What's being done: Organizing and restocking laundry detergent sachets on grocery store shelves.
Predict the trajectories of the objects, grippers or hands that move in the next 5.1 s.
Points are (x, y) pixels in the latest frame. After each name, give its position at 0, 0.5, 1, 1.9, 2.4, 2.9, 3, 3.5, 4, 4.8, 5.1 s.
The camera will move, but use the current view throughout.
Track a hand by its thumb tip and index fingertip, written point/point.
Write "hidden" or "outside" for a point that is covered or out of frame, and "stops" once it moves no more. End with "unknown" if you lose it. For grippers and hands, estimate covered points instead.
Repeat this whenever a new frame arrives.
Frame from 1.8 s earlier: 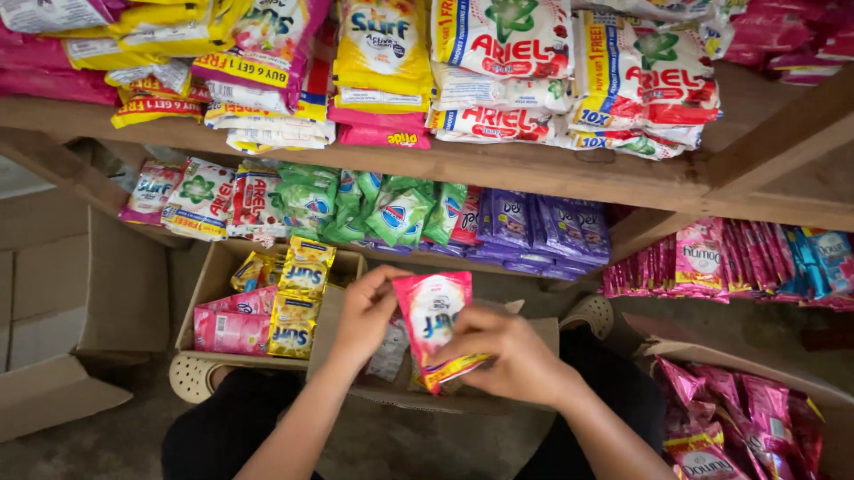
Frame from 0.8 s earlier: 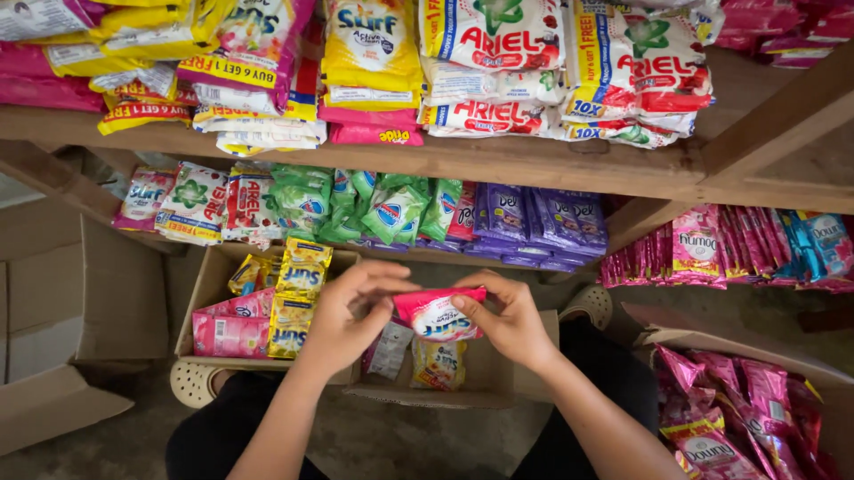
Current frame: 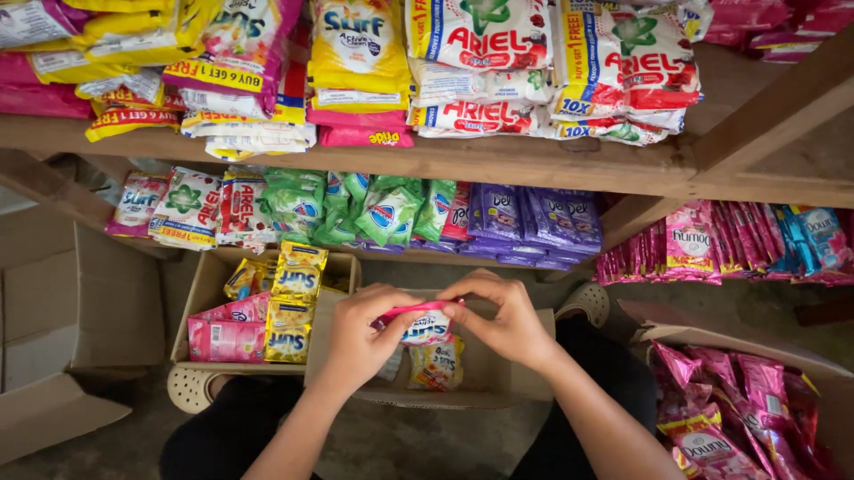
red-pink Surf sachet strip: (422, 321) (425, 320) (407, 302) (443, 334) (452, 324) (449, 335) (450, 340) (439, 341) (453, 303) (426, 299) (423, 309)
left hand: (416, 314)/(417, 304) (431, 320)/(424, 300) (395, 288)/(395, 280) (442, 396)/(453, 398) (441, 395)/(459, 382) (439, 380)/(451, 366) (439, 372)/(449, 358) (431, 312)/(425, 306) (448, 343)/(426, 283) (386, 294)/(380, 274) (394, 293)/(387, 282)
right hand: (446, 311)/(444, 297) (447, 305)/(448, 297) (465, 269)/(460, 284) (465, 271)/(439, 250) (475, 270)/(453, 269) (462, 269)/(464, 290) (457, 271)/(462, 303) (439, 313)/(427, 308) (467, 270)/(460, 265) (437, 312)/(434, 281) (433, 320)/(426, 293)

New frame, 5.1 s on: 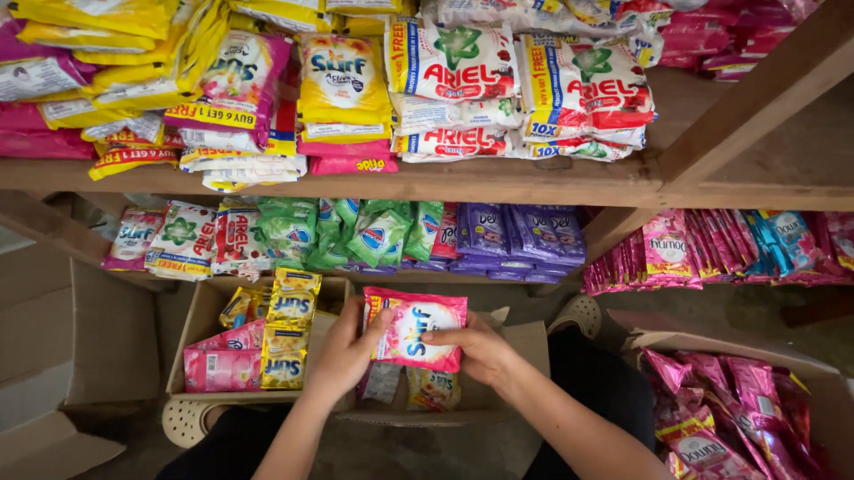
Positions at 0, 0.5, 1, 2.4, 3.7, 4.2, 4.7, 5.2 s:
red-pink Surf sachet strip: (416, 329) (365, 326) (402, 379) (445, 271) (347, 51) (338, 54) stops
left hand: (387, 314)/(381, 304) (365, 308)/(353, 292) (410, 356)/(398, 324) (390, 324)/(389, 287) (249, 274)/(314, 263) (295, 276)/(333, 265) (246, 291)/(273, 283) (271, 323)/(285, 318)
right hand: (426, 339)/(419, 313) (479, 277)/(467, 275) (394, 376)/(393, 326) (447, 253)/(434, 254) (329, 38)/outside (263, 96)/(270, 49) (324, 308)/(314, 292) (387, 355)/(367, 340)

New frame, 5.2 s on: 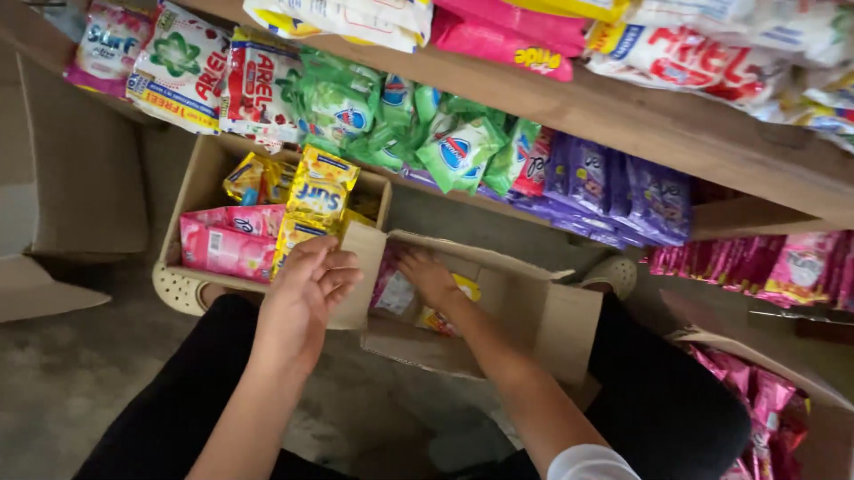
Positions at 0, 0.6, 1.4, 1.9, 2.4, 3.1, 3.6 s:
bunch of magenta Surf sachets: (394, 287) (412, 306) (556, 426) (562, 409) (577, 350) (559, 335) (604, 363)
left hand: (313, 255)/(329, 247) (348, 248)/(359, 245) (508, 329)/(496, 269) (513, 318)/(494, 261) (521, 315)/(507, 254) (524, 342)/(493, 244) (526, 368)/(572, 346)
right hand: (416, 283)/(398, 263) (435, 302)/(419, 289) (528, 318)/(559, 274) (535, 363)/(549, 261) (575, 296)/(571, 247) (539, 289)/(537, 240) (572, 300)/(564, 267)

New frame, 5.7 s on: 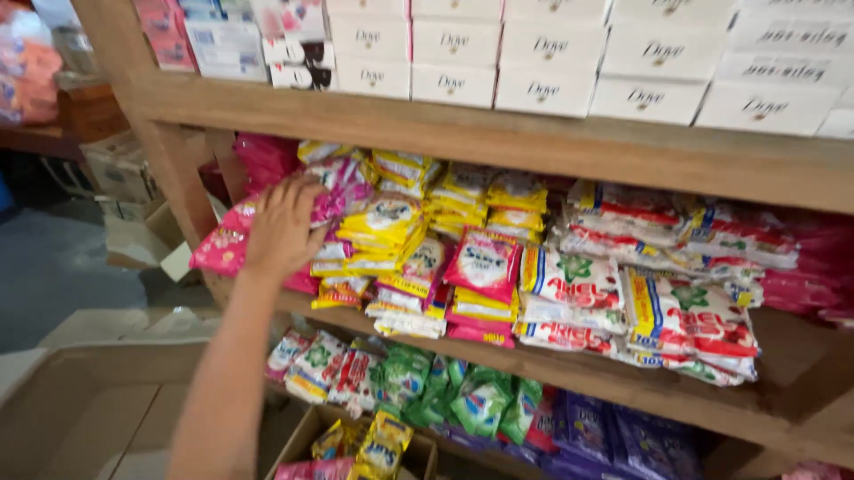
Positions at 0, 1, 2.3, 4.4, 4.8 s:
bunch of magenta Surf sachets: (334, 187) (331, 229) stops
printed cardboard box with open flaps: hidden hidden outside (30, 360) (255, 409)
left hand: (321, 226)/(321, 190) (412, 395)/(394, 332) outside outside (341, 447)/(341, 430)

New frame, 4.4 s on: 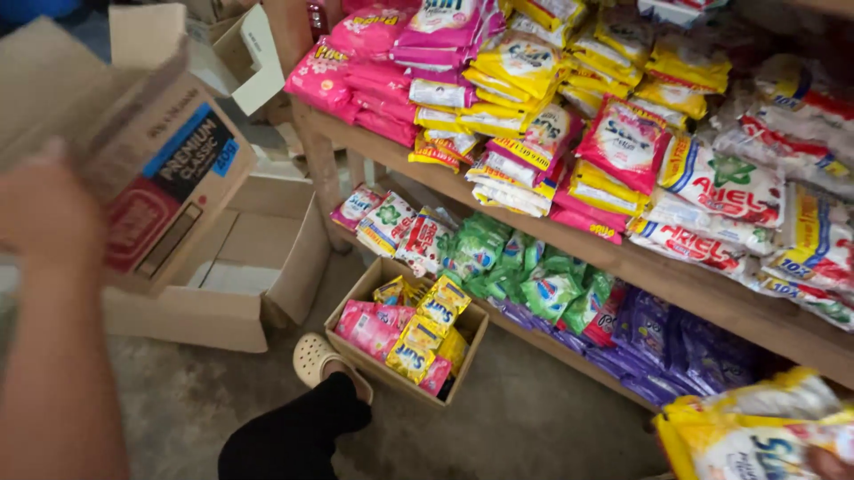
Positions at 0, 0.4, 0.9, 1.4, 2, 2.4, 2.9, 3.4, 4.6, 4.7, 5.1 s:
bunch of yellow Surf sachets: hidden (653, 426) (590, 425) (587, 427) (578, 423) (566, 417) (594, 415) (602, 414) (557, 385) (553, 383) (599, 401)
printed cardboard box with open flaps: (127, 153) (348, 240) stops
left hand: (70, 168)/(76, 171) (418, 305)/(419, 291) (585, 431)/(571, 398) (572, 413)/(563, 386) (568, 416)/(542, 373) (551, 387)/(550, 383) (570, 408)/(561, 376) (586, 440)/(580, 408) (551, 420)/(531, 380) (550, 419)/(538, 374) (589, 452)/(577, 371)

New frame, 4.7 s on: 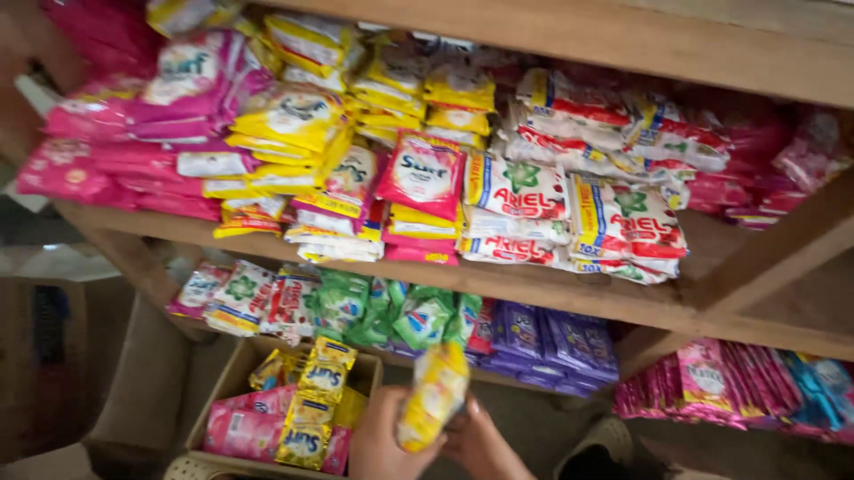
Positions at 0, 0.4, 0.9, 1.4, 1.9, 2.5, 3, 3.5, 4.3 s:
bunch of yellow Surf sachets: (432, 396) (470, 400) (471, 402) (468, 389) (362, 218) (355, 136) (364, 137) (364, 144) (367, 146)
left hand: (439, 433)/(415, 394) (469, 457)/(437, 383) (469, 450)/(440, 395) (452, 429)/(436, 375) (335, 260)/(341, 230) (343, 144)/(340, 153) (361, 153)/(348, 153) (392, 225)/(376, 170) (398, 275)/(378, 233)
right hand: (474, 395)/(440, 387) (491, 380)/(460, 377) (501, 400)/(471, 372) (507, 370)/(473, 352) (504, 379)/(499, 333) (508, 397)/(506, 348) (500, 400)/(500, 356) (510, 398)/(508, 366) (503, 405)/(511, 384)

